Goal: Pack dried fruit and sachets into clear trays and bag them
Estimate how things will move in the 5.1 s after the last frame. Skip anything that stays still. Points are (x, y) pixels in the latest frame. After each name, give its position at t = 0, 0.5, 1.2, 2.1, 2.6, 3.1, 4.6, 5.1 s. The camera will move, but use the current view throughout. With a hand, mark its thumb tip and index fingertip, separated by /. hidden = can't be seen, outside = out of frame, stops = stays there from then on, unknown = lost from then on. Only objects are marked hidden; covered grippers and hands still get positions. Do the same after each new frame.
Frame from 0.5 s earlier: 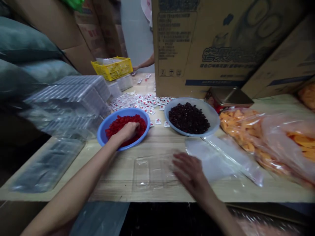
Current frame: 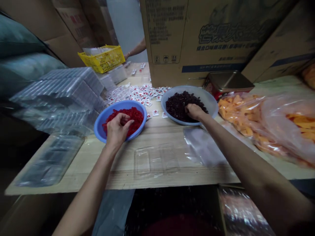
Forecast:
dark dried fruit piece: hidden (174, 138) (163, 148) stops
red dried fruit piece: hidden hidden hidden (148, 132) (162, 157) stops
dark dried fruit piece: hidden hidden hidden hidden (174, 137) (165, 159) stops
left hand: (134, 124)/(132, 121) (168, 150)/(171, 152) (134, 129)/(136, 126) (145, 134)/(147, 133) (155, 153)/(159, 149) (121, 133)/(123, 129) (122, 123)/(125, 120) (171, 173)/(173, 169)
right hand: (189, 114)/(186, 114) (176, 137)/(177, 138) (174, 132)/(170, 130) (191, 117)/(189, 117) (177, 137)/(177, 137) (168, 157)/(167, 158) (181, 176)/(176, 173) (181, 175)/(175, 170)

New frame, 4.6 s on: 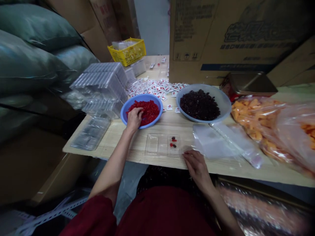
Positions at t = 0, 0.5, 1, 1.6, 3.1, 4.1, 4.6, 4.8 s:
small white sachet with red logo: hidden hidden hidden (167, 122) (165, 139) stops
left hand: (142, 113)/(144, 111) (179, 156)/(180, 154) (177, 135)/(180, 135) (177, 127)/(182, 121) (169, 148)/(168, 143) (151, 145)/(150, 140) unknown
right hand: (187, 160)/(182, 157) (187, 159)/(182, 155) (188, 160)/(183, 155) (192, 146)/(189, 143) (171, 146)/(171, 137) (230, 150)/(228, 140) (310, 127)/(309, 131) (303, 131)/(308, 134)

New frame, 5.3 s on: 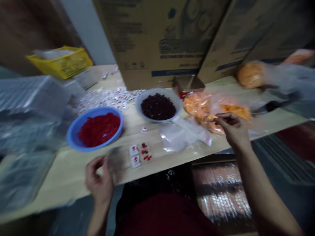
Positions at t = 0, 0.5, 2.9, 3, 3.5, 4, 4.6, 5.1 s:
orange dried mango slice: (211, 119) (122, 161) (124, 155) stops
orange dried mango slice: hidden hidden (221, 125) (187, 142) (121, 164) (124, 163) (121, 165) (118, 167)
left hand: (108, 164)/(104, 160) (116, 162)/(115, 158) (127, 160)/(125, 152) (137, 163)/(137, 151) (116, 171)/(119, 166) (120, 165)/(122, 160) (131, 168)/(127, 155) (74, 187)/(75, 193)
right hand: (214, 119)/(217, 118) (125, 166)/(123, 170) (224, 128)/(224, 128) (191, 143)/(190, 143) (127, 158)/(124, 159) (127, 162)/(124, 164) (134, 155)/(125, 157) (135, 170)/(135, 166)

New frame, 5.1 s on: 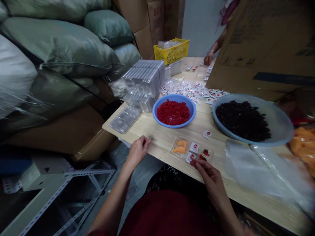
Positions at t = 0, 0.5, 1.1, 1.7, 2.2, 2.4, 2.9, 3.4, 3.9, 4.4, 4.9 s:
clear plastic compartment tray: (193, 152) (195, 153) (197, 153) (192, 149) (193, 156) (195, 156) (193, 154) (185, 151) (218, 159) (224, 166) (231, 168)
clear plastic bag: (253, 167) (253, 167) (253, 167) (253, 167) (253, 167) (253, 167) (249, 160) (243, 161) (242, 161) (243, 164) (244, 165)
orange dried mango slice: (182, 143) (184, 143) (184, 141) (182, 140) (181, 145) (180, 144) (177, 149) (171, 146) (199, 151) (203, 156) (207, 159)
orange dried mango slice: (180, 150) (184, 150) (183, 147) (182, 145) (182, 153) (182, 156) (183, 160) (177, 156) (206, 163) (212, 167) (218, 172)
small white sachet with red logo: (194, 147) (197, 148) (198, 146) (194, 143) (194, 150) (195, 148) (191, 147) (184, 143) (216, 151) (222, 158) (227, 160)
small white sachet with red logo: (191, 157) (193, 158) (193, 156) (190, 153) (190, 161) (194, 160) (194, 160) (187, 155) (219, 165) (224, 172) (231, 176)
dark dried fruit piece: (206, 152) (206, 151) (207, 150) (207, 150) (207, 149) (207, 149) (201, 145) (191, 140) hidden hidden hidden
red dried fruit piece: hidden hidden hidden hidden hidden hidden (204, 153) (195, 148) hidden hidden hidden
dark dried fruit piece: hidden hidden hidden hidden (206, 163) (211, 161) (209, 154) (200, 148) (237, 161) hidden hidden
pinch of red dried fruit pieces: hidden hidden hidden (202, 161) (204, 169) (210, 168) (210, 162) (201, 155) (237, 169) hidden hidden
left hand: (149, 141)/(148, 144) (184, 162)/(182, 161) (193, 158)/(193, 155) (179, 136)/(180, 134) (187, 148)/(180, 140) (186, 150)/(183, 144) (186, 157)/(186, 149) (179, 154)/(181, 146) (216, 161)/(211, 152) (221, 169)/(217, 161) (229, 170)/(221, 164)
right hand: (196, 164)/(193, 161) (210, 163)/(208, 159) (203, 177)/(201, 167) (210, 148)/(211, 144) (213, 155)/(215, 149) (221, 163)/(221, 154) (236, 163)/(240, 160) (243, 164)/(244, 168) (250, 167)/(248, 171) (254, 168)/(252, 170) (260, 185)/(257, 185)

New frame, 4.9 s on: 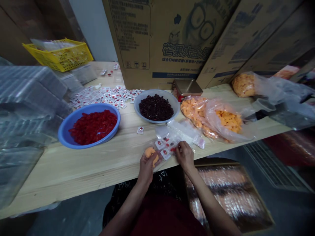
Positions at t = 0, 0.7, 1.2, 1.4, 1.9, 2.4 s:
clear plastic compartment tray: (161, 149) (172, 138) (173, 139) (176, 136) (177, 138) (179, 138)
clear plastic bag: (168, 141) (172, 138) (173, 138) (175, 136) (175, 140) (177, 139)
orange dried mango slice: (149, 152) (164, 138) (165, 139) (168, 136) (169, 140) hidden
orange dried mango slice: (155, 159) (168, 144) (168, 145) (171, 139) (172, 144) hidden
left hand: (158, 153)/(155, 150) (163, 147)/(166, 147) (165, 148)/(166, 148) (171, 147)/(170, 149) (162, 143)/(160, 144) (157, 152)/(158, 153)
right hand: (178, 148)/(177, 149) (176, 145)/(174, 147) (175, 145)/(173, 148) (173, 145)/(172, 149) (168, 158)/(171, 150) (187, 153)/(181, 143)

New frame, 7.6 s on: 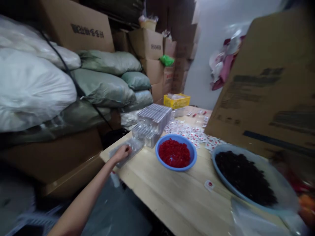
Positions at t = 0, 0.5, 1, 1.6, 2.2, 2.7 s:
clear plastic compartment tray: (130, 148) (130, 148) (162, 166) (193, 210) (200, 218) (192, 214)
left hand: (133, 149)/(132, 152) (130, 145)/(130, 148) (143, 166)/(144, 169) (181, 200)/(179, 197) (193, 204)/(185, 190) (205, 198)/(209, 199)

